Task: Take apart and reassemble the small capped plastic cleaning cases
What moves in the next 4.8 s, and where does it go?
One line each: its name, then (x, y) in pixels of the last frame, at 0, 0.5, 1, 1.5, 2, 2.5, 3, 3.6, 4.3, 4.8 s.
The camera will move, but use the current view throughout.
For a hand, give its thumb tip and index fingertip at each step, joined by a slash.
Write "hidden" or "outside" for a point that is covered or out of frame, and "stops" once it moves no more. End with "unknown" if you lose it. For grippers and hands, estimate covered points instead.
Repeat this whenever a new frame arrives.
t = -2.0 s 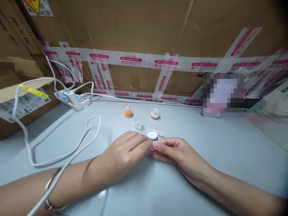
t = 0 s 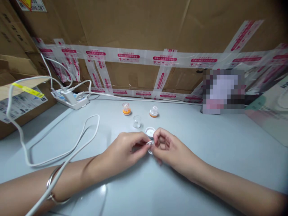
teal round cap: (150, 134) (150, 134) (150, 134) (151, 136) (149, 151) (149, 152) (149, 152) (148, 153) (146, 156) (147, 156)
white round cap insert: (150, 131) (150, 131) (150, 131) (151, 133) (149, 148) (146, 146) (133, 130) stops
white lens holder with stem: (149, 145) (141, 130) (140, 128) (146, 125) stops
white slotted lens basket cover: (151, 149) (155, 145) (159, 128) stops
left hand: (149, 146)/(153, 147) (141, 131)/(143, 133) (139, 130)/(144, 126) (140, 130)/(144, 128) (151, 160)/(150, 145) (146, 153)/(151, 141) (133, 135)/(136, 128) (152, 161)/(152, 148) (151, 165)/(148, 152) (150, 161)/(148, 153)
right hand: (148, 151)/(158, 144) (156, 141)/(154, 143) (159, 125)/(159, 126) (152, 140)/(150, 126) (151, 157)/(148, 145) (150, 158)/(148, 149) (149, 165)/(145, 145) (150, 159)/(150, 149) (151, 154)/(146, 155) (154, 155)/(151, 157)

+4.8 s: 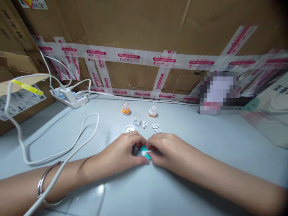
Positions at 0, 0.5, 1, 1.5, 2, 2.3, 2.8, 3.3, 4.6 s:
left hand: (148, 159)/(146, 151) (148, 160)/(147, 150) (145, 161)/(149, 146) (145, 156)/(142, 146) (143, 149)/(145, 149) (139, 149)/(140, 153) (137, 148)/(137, 151) (139, 139)/(139, 141) (142, 156)/(143, 152)
right hand: (152, 153)/(149, 155) (151, 149)/(150, 152) (155, 142)/(152, 147) (145, 156)/(143, 149) (145, 159)/(143, 149) (144, 157)/(142, 150) (145, 155)/(141, 151) (150, 156)/(145, 150) (149, 152)/(145, 153)

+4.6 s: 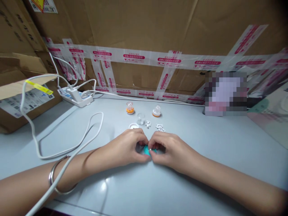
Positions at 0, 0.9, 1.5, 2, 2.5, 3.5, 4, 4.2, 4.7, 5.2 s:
teal round cap: (148, 151) (146, 150) (146, 149) (147, 145) (134, 147) (133, 151) (133, 149) (137, 145) (146, 148) (146, 147)
small white gear: hidden (144, 137) (144, 137) (144, 137) (144, 137) (144, 137) (144, 137) (144, 137) (153, 142) (153, 143)
left hand: (147, 155)/(147, 151) (145, 153)/(147, 148) (144, 152)/(149, 147) (146, 150)/(149, 144) (132, 152)/(132, 144) (133, 159)/(134, 147) (133, 156)/(135, 147) (135, 150)/(139, 144) (144, 153)/(152, 145) (144, 152)/(152, 144)
right hand: (154, 151)/(150, 152) (162, 138)/(160, 140) (164, 142)/(163, 142) (158, 132)/(164, 135) (151, 147)/(149, 146) (152, 155)/(149, 151) (148, 153)/(145, 149) (148, 152)/(146, 144) (157, 141)/(153, 143) (158, 142)/(154, 146)

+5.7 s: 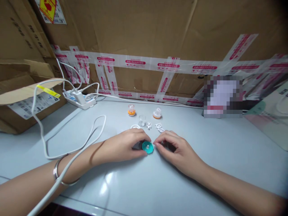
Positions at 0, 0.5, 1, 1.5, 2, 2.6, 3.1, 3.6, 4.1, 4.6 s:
small white gear: (154, 145) (157, 141) (157, 141) (157, 141) (157, 141) (150, 146) (148, 148) stops
left hand: (145, 151)/(152, 146) (148, 149)/(152, 144) (148, 148)/(151, 149) (148, 149)/(151, 148) (147, 140)/(149, 140) (146, 155)/(149, 145) (147, 155)/(148, 146) (147, 154)/(150, 146) stops
right hand: (157, 144)/(155, 148) (166, 130)/(164, 133) (165, 130)/(163, 133) (162, 136)/(161, 139) (161, 140)/(161, 143) (153, 145)/(152, 148) (150, 147)/(149, 150) (151, 150)/(148, 151) stops

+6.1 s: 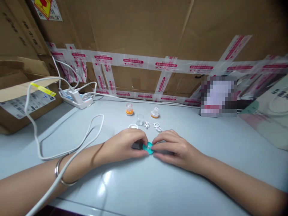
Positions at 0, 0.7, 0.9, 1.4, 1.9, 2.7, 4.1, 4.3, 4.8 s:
small white gear: hidden hidden hidden (155, 140) (155, 140) (151, 143) (150, 147) stops
left hand: (148, 152)/(148, 148) (147, 150)/(151, 149) (147, 151)/(151, 150) (148, 153)/(149, 152) (145, 152)/(150, 144) (153, 160)/(150, 146) (153, 159)/(151, 146) (152, 158)/(152, 144) (151, 157)/(153, 137)
right hand: (158, 153)/(151, 151) (156, 152)/(149, 150) (156, 152)/(149, 151) (158, 141)/(156, 137) (157, 140)/(154, 141) (155, 146)/(150, 147) (151, 146)/(150, 147) (151, 145)/(150, 145) (160, 147)/(156, 146)

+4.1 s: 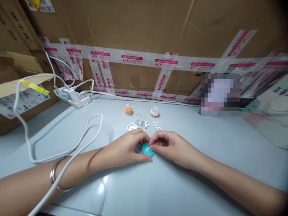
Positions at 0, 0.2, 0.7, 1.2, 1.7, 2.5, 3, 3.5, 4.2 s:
small white gear: hidden hidden hidden hidden hidden hidden hidden (139, 142) (144, 151)
left hand: (153, 161)/(151, 147) (152, 160)/(152, 145) (151, 159)/(154, 138) (148, 158)/(153, 140) (149, 159)/(153, 140) (147, 146)/(148, 136) (142, 136)/(145, 139) (139, 142)/(140, 144) (141, 144)/(144, 145)
right hand: (150, 147)/(150, 148) (151, 146)/(150, 147) (161, 148)/(156, 148) (160, 158)/(154, 155) (161, 158)/(154, 155) (159, 150)/(154, 148) (157, 159)/(154, 148) (155, 157)/(153, 147) (155, 155)/(153, 147)

